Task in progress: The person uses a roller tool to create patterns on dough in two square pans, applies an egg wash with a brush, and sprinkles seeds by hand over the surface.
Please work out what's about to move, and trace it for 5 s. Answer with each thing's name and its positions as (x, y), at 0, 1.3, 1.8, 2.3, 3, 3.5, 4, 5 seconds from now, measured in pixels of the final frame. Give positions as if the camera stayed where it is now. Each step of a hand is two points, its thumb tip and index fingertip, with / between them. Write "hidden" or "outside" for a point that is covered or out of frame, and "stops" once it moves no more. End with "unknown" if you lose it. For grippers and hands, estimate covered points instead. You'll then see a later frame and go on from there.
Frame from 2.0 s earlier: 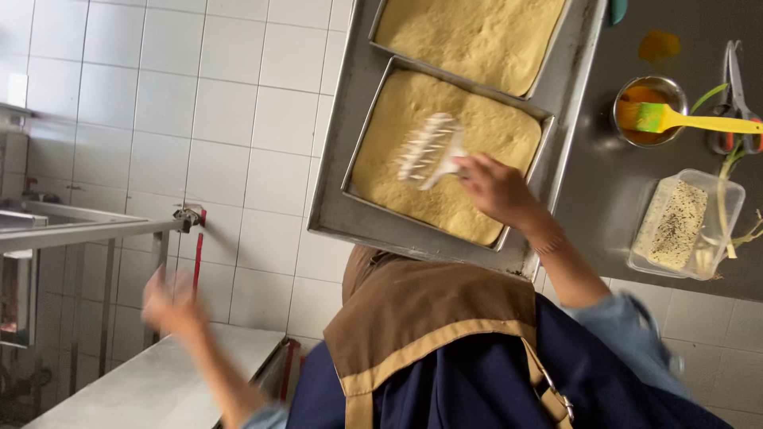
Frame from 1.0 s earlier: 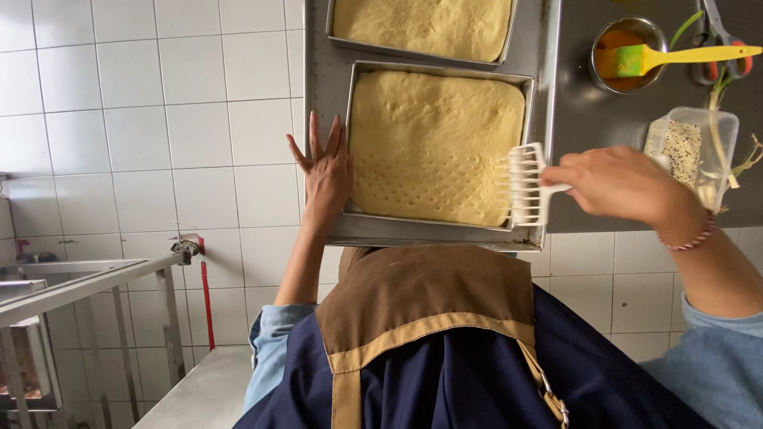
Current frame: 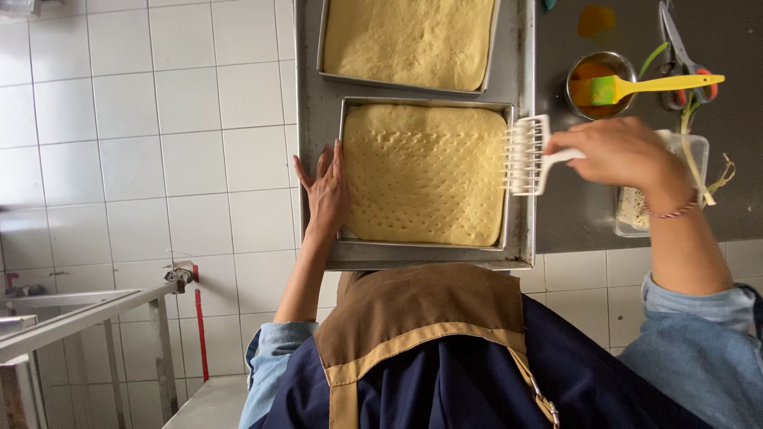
white spiked dough roller: (536, 156) (476, 171) (472, 198) (380, 190) (415, 208) (450, 142) (489, 118) (483, 26)
square metal pan of dough: (409, 38) (409, 38) (409, 38) (409, 38) (409, 38) (409, 38) (409, 38) (388, 11)
square metal pan of dough: (424, 174) (428, 177) (432, 162) (435, 162) (446, 157) (441, 157) (435, 164) (408, 189)
left hand: (337, 179)/(333, 140) (339, 178)/(334, 160) (345, 199)/(347, 177) (335, 200)/(335, 170) (360, 206)/(356, 172) (357, 205)/(354, 171) (356, 208)/(353, 174) (305, 56)/(300, 67)
right hand: (580, 157)/(554, 159) (509, 172)/(490, 171) (501, 200)/(483, 202) (409, 208)/(396, 198) (408, 240)/(413, 215) (441, 172)/(446, 150) (482, 157)/(486, 130) (499, 41)/(494, 22)

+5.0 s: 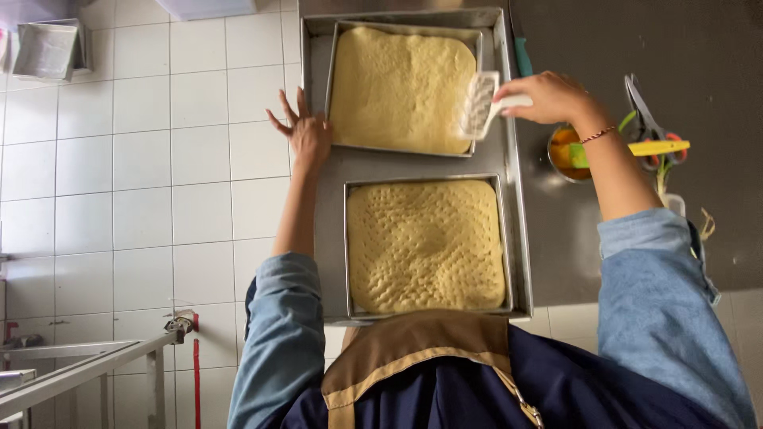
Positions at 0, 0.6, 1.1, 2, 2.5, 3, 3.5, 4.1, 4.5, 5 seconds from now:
white spiked dough roller: (488, 105) (389, 139) (465, 138) (484, 87) (390, 98) (366, 68) (495, 58) (372, 55) (377, 83) (381, 95)
square metal pan of dough: (404, 89) (407, 108) (407, 110) (409, 109) (410, 110) (410, 109) (414, 109) (415, 109) (426, 110) (418, 106)
left hand: (327, 122)/(322, 131) (330, 155)/(328, 169) (337, 161)/(334, 163) (337, 158)/(336, 169) (335, 160)/(337, 168) (337, 158)/(339, 167) (339, 158)/(339, 171) (339, 157)/(342, 163) (350, 155)/(351, 151) (341, 151)/(342, 139)
right hand: (502, 118)/(497, 102) (407, 146)/(401, 144) (484, 144)/(474, 142) (506, 92)/(497, 86) (412, 109)/(404, 103) (388, 74)/(381, 72) (518, 61)/(505, 55) (363, 84)/(367, 64) (369, 108)/(371, 89) (377, 125)/(377, 106)

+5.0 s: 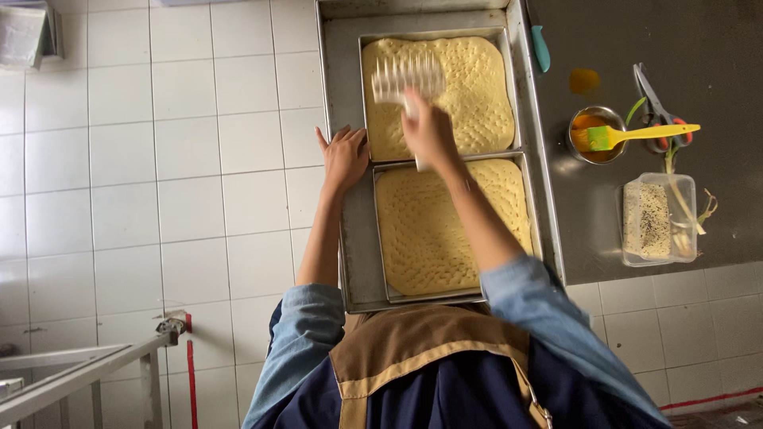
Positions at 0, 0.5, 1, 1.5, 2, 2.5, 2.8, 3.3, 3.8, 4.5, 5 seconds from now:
white spiked dough roller: (408, 85) (396, 113) (460, 55) (485, 77) (517, 150) (598, 200) stops
small steel bowl of egg wash: (596, 135) (596, 135) (596, 135) (596, 135) (596, 135) (596, 135) (596, 135) (610, 135) (591, 102) (463, 134) (456, 143)
yellow and green pastry brush: (635, 133) (635, 133) (635, 133) (635, 133) (635, 133) (635, 133) (635, 133) (662, 140) (686, 95) (526, 125) (513, 136)
left hand: (364, 143)/(364, 131) (366, 151)/(362, 134) (369, 152)/(366, 136) (365, 154)/(361, 137) (369, 150)/(364, 136) (379, 135)/(376, 116) (527, 142)/(534, 128) (580, 144)/(571, 144) (555, 108)/(553, 111) (430, 138)/(430, 142) (420, 147)/(420, 152)
right hand: (404, 116)/(404, 96) (394, 141)/(391, 126) (461, 78)/(461, 59) (490, 108)/(487, 87) (525, 178)/(523, 158) (581, 231)/(592, 213) (680, 149)/(706, 146) (675, 124)/(694, 120) (698, 86)/(706, 84) (531, 117)/(535, 112) (518, 125)/(520, 123)

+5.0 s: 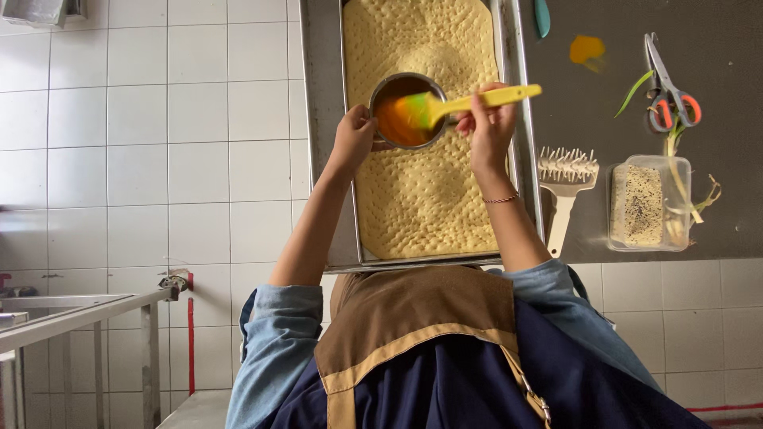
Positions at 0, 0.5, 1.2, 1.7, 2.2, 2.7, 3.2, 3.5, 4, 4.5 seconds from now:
small steel bowl of egg wash: (408, 111) (400, 116) (400, 118) (398, 121) (395, 124) (392, 125) (387, 130) (348, 141) (326, 150) (352, 148)
yellow and green pastry brush: (465, 104) (452, 105) (452, 101) (448, 105) (445, 109) (441, 110) (522, 26) (450, 120) (443, 135) (422, 126)
left hand: (373, 114)/(374, 119) (367, 119)/(367, 123) (366, 123)/(365, 127) (364, 124)/(364, 128) (363, 126)/(363, 130) (362, 131)/(362, 135) (354, 142)/(358, 146) (318, 158)/(319, 162) (293, 165)/(294, 173) (313, 159)/(316, 165)
right hand: (469, 92)/(472, 90) (456, 94)/(458, 92) (450, 94)/(452, 91) (445, 94)/(448, 93) (450, 96)/(451, 94) (444, 100)/(446, 99) (559, 25)/(562, 16) (478, 114)/(475, 123) (456, 126)/(458, 125) (442, 113)/(428, 118)

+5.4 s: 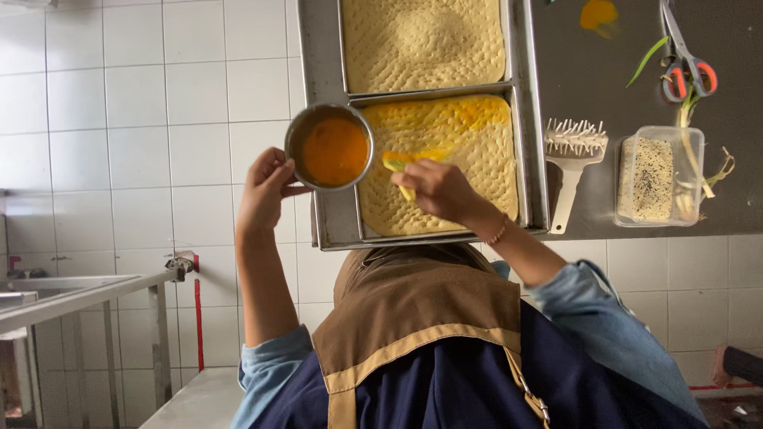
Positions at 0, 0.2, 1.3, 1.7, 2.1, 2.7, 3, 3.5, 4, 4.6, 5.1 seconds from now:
small steel bowl of egg wash: (330, 147) (314, 140) (338, 141) (358, 136) (385, 136) (413, 140) (392, 144) (379, 142) (368, 147) (369, 145) (375, 135)
yellow and green pastry brush: (402, 175) (379, 152) (428, 156) (436, 201) (455, 169) (466, 119) (549, 75) (505, 184) (474, 220) (463, 232) (525, 204)
left hand: (290, 159)/(293, 165) (272, 153)/(274, 159) (300, 152)/(303, 157) (320, 142)/(321, 146) (349, 140)/(350, 144) (377, 142)/(377, 147) (357, 148)/(357, 152) (345, 150)/(348, 154) (334, 158)/(335, 162) (335, 150)/(336, 156) (338, 139)/(341, 145)
right hand: (406, 171)/(399, 174) (385, 164)/(382, 166) (430, 151)/(427, 154) (444, 205)/(432, 213) (452, 184)/(453, 185) (493, 111)/(490, 116) (568, 53)/(559, 57) (502, 182)/(501, 181) (476, 227)/(477, 230) (461, 228)/(459, 230) (533, 190)/(530, 189)

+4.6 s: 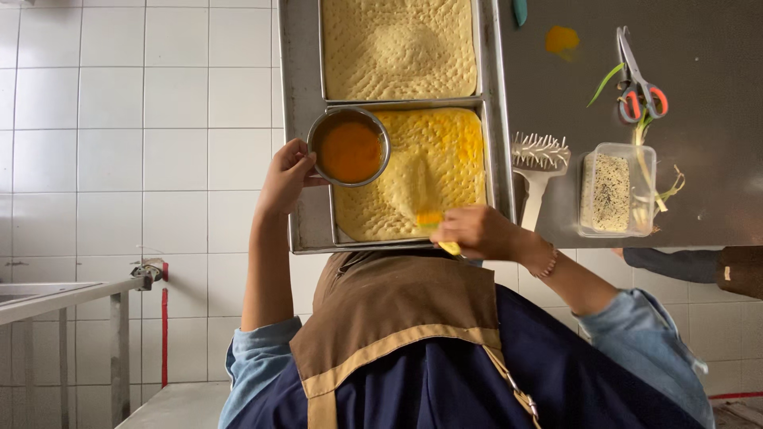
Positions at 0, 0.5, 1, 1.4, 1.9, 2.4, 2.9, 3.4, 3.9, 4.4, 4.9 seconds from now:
small steel bowl of egg wash: (348, 147) (354, 137) (363, 131) (348, 131) (346, 125) (373, 108) (381, 119) (365, 123) (362, 130) (350, 133) (305, 125)
yellow and green pastry brush: (439, 232) (497, 207) (391, 225) (534, 197) (461, 168) (386, 146) (429, 86) outside outside outside (373, 104)
left hand: (314, 150)/(315, 156) (317, 140)/(320, 145) (326, 134)/(328, 140) (311, 135)/(313, 141) (309, 127)/(312, 132) (337, 116)/(337, 119) (347, 124)/(346, 131) (334, 135)/(333, 140) (327, 140)/(330, 146) (315, 144)/(318, 150) (269, 141)/(271, 147)
right hand: (437, 228)/(435, 230) (505, 193)/(502, 192) (384, 226)/(383, 223) (538, 187)/(535, 186) (462, 163)/(456, 161) (385, 153)/(378, 151) (467, 74)/(458, 76) outside outside outside (368, 102)/(360, 112)

